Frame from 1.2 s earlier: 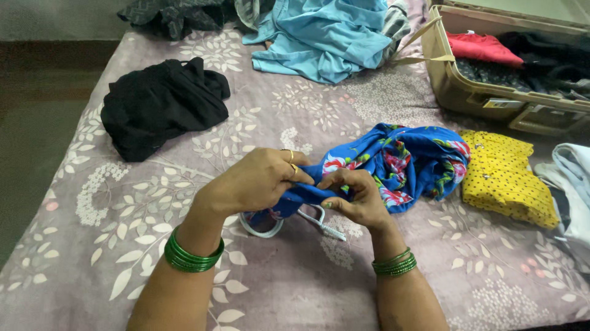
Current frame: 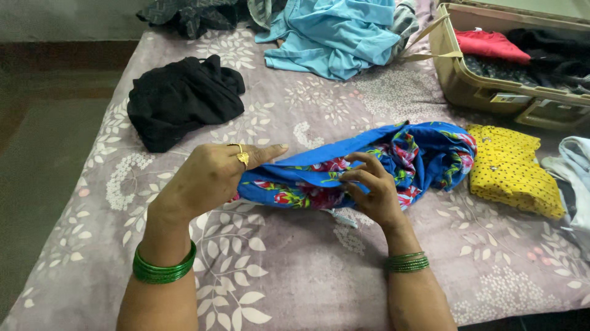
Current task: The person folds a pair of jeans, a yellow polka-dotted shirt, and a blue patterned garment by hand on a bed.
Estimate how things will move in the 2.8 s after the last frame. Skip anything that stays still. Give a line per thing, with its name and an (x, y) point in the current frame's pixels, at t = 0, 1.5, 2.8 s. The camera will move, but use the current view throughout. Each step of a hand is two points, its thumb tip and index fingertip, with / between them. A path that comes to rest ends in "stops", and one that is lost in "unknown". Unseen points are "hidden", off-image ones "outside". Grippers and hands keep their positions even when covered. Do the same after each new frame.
blue floral garment: (360, 169) (352, 180) (337, 191)
left hand: (258, 168)/(287, 142) (258, 197)/(287, 187) (232, 142)/(240, 137)
right hand: (345, 187)/(343, 179) (370, 175)/(356, 159) (365, 189)/(364, 185)

